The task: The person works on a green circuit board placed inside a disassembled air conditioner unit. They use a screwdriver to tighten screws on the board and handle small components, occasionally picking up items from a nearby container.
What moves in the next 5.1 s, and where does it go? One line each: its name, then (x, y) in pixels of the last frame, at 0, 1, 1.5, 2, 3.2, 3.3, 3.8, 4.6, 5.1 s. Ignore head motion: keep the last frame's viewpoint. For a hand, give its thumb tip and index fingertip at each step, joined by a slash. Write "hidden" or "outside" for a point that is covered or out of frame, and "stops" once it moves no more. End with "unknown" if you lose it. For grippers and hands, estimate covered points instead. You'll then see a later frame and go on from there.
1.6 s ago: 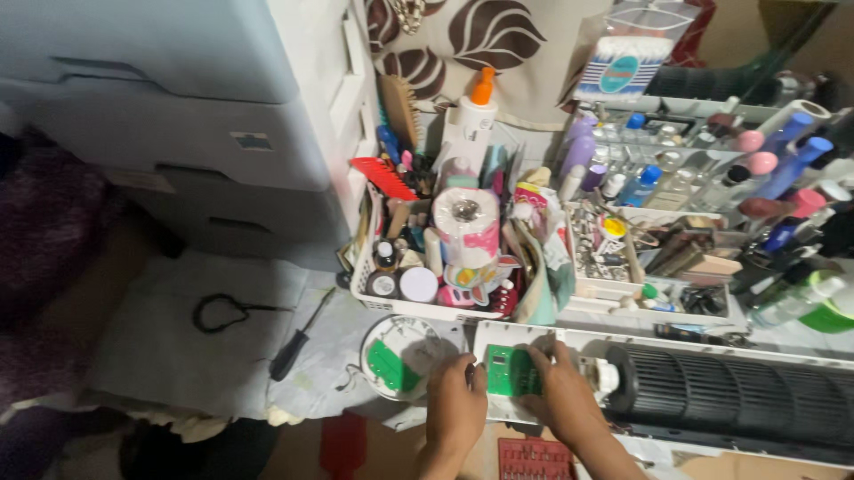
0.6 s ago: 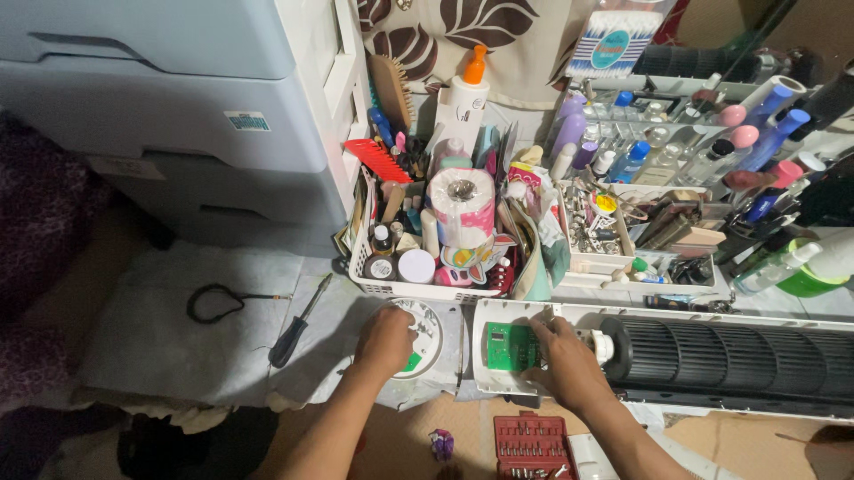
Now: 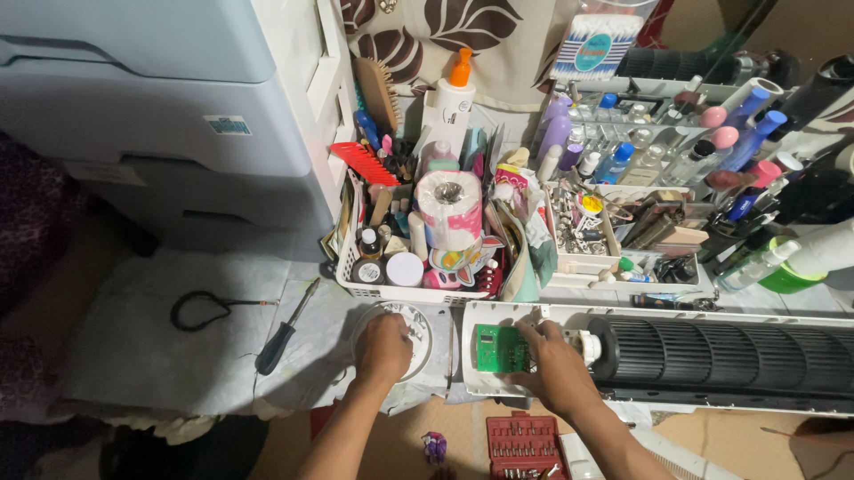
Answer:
left hand: (403, 338)/(406, 334) (502, 347)/(502, 317) (509, 364)/(515, 324) (497, 352)/(490, 335) (490, 348)/(482, 338) (488, 348)/(481, 338) (485, 343)/(478, 336) stops
right hand: (511, 381)/(519, 322) (513, 350)/(508, 339) (513, 353)/(511, 354) (521, 340)/(519, 342) (530, 345)/(531, 341) (525, 345)/(527, 340) (513, 341)/(513, 336) (514, 339)/(510, 330) (505, 336)/(496, 325)

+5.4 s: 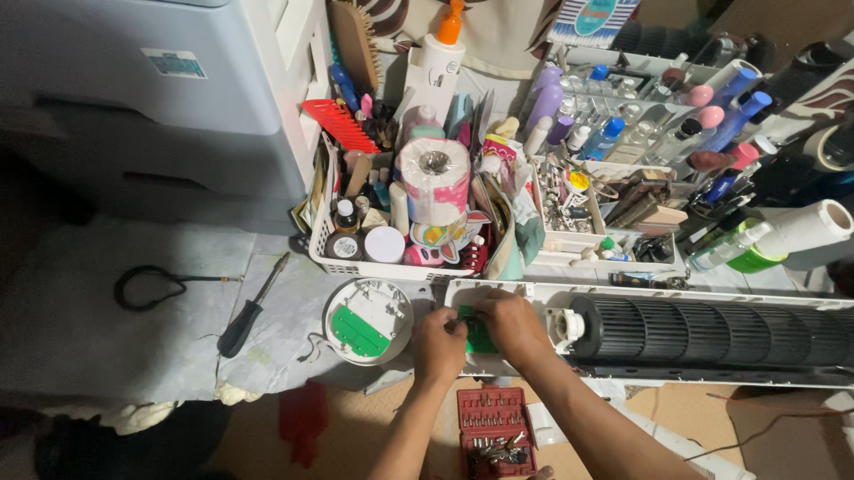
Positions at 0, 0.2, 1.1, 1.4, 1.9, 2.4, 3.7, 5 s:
rectangular green circuit board: (478, 331) (479, 330) (480, 331) (480, 330) (479, 329) (479, 330) (480, 331) (494, 338)
left hand: (464, 323)/(457, 316) (465, 323)/(458, 317) (463, 323)/(458, 316) (464, 323)/(458, 318) (464, 322)/(457, 317) (465, 322)/(457, 315) (466, 324)/(460, 319) (396, 301)/(394, 297)
right hand: (485, 317)/(476, 308) (482, 315)/(476, 306) (481, 315)/(477, 305) (482, 317)/(478, 309) (483, 318)/(478, 309) (480, 318)/(480, 311) (483, 319)/(479, 313) (518, 352)/(520, 332)

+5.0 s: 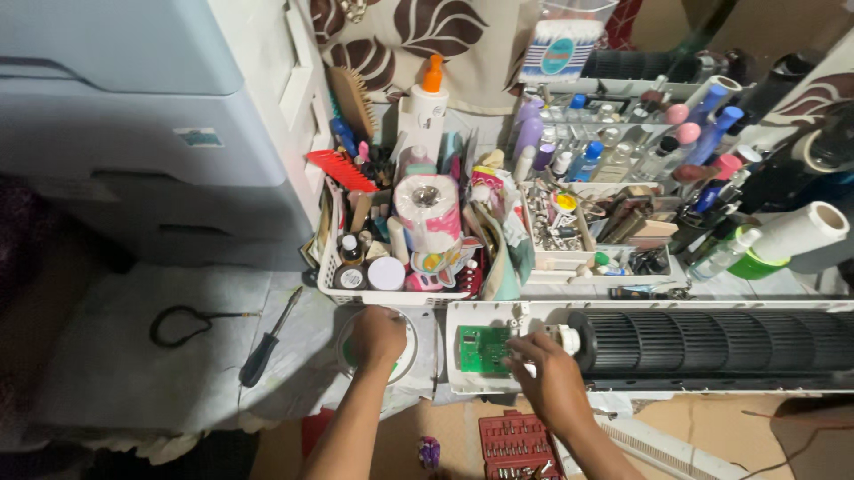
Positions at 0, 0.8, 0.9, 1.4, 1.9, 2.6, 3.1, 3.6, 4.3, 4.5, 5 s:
black-handled screwdriver: (272, 336) (272, 336) (272, 336) (272, 336) (272, 336) (272, 336) (272, 336) (272, 336) (268, 340) (262, 344) (290, 351)
left hand: (398, 321)/(396, 317) (399, 320)/(396, 316) (398, 319)/(396, 317) (397, 317)/(391, 316) (392, 319)/(390, 313) (399, 316)/(393, 311) (395, 307)/(391, 306) (455, 373)/(451, 378) (280, 363)/(252, 348) (260, 360)/(250, 352) (287, 368)/(284, 331)
right hand: (508, 362)/(510, 343) (526, 364)/(531, 350) (525, 365)/(531, 350) (527, 371)/(532, 354) (532, 373)/(537, 356) (533, 374)/(536, 357) (528, 372)/(532, 354) (458, 385)/(457, 375) (551, 317)/(538, 313) (526, 327)/(521, 326) (494, 352)/(498, 332)

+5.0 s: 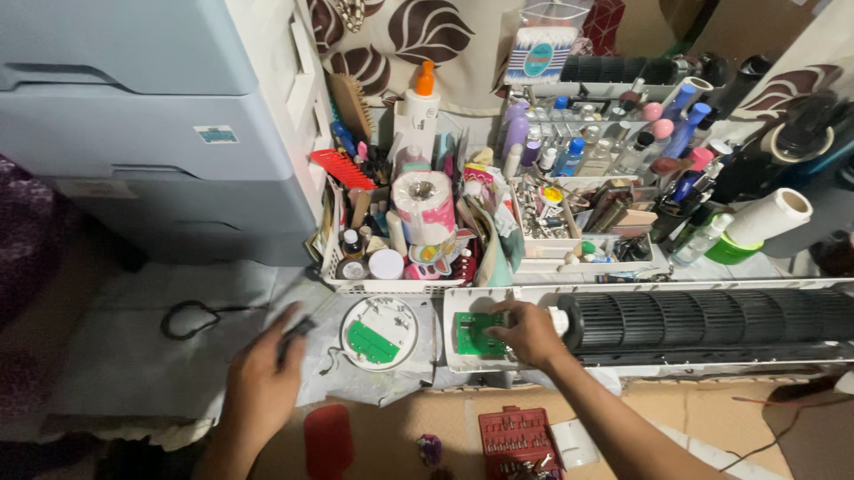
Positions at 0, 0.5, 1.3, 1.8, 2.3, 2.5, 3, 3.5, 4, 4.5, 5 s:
black-handled screwdriver: (302, 328) (394, 301) (399, 302) (434, 327) (437, 326) (438, 326) (439, 324) hidden hidden hidden hidden
left hand: (299, 341)/(296, 308) (388, 307)/(398, 290) (393, 310)/(403, 294) (428, 331)/(432, 319) (432, 330)/(437, 320) (433, 330)/(437, 320) (440, 329)/(431, 331) (460, 301)/(456, 299) (487, 302)/(488, 299) (485, 302)/(484, 301) (470, 304)/(472, 301)
right hand: (491, 333)/(495, 315) (489, 334)/(496, 317) (496, 338)/(500, 322) (481, 338)/(484, 318) (482, 330)/(479, 317) (482, 328)/(477, 316) (481, 325)/(478, 317) (479, 333)/(477, 317) (491, 362)/(489, 319) stops

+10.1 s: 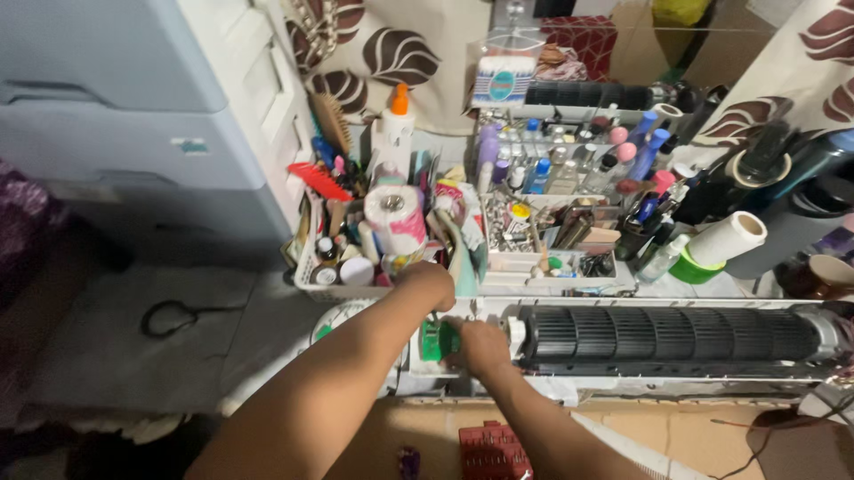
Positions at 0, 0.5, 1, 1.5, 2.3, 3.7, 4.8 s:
left hand: (432, 307)/(429, 299) (449, 295)/(451, 289) (452, 293)/(455, 286) (455, 305)/(459, 295) (424, 312)/(428, 300) (422, 316)/(419, 301) (443, 313)/(442, 319)
right hand: (447, 365)/(445, 322) (444, 364)/(450, 333) (442, 365)/(443, 320) (444, 364)/(448, 329) (451, 365)/(455, 315) (476, 349)/(466, 329) (470, 307)/(471, 287)

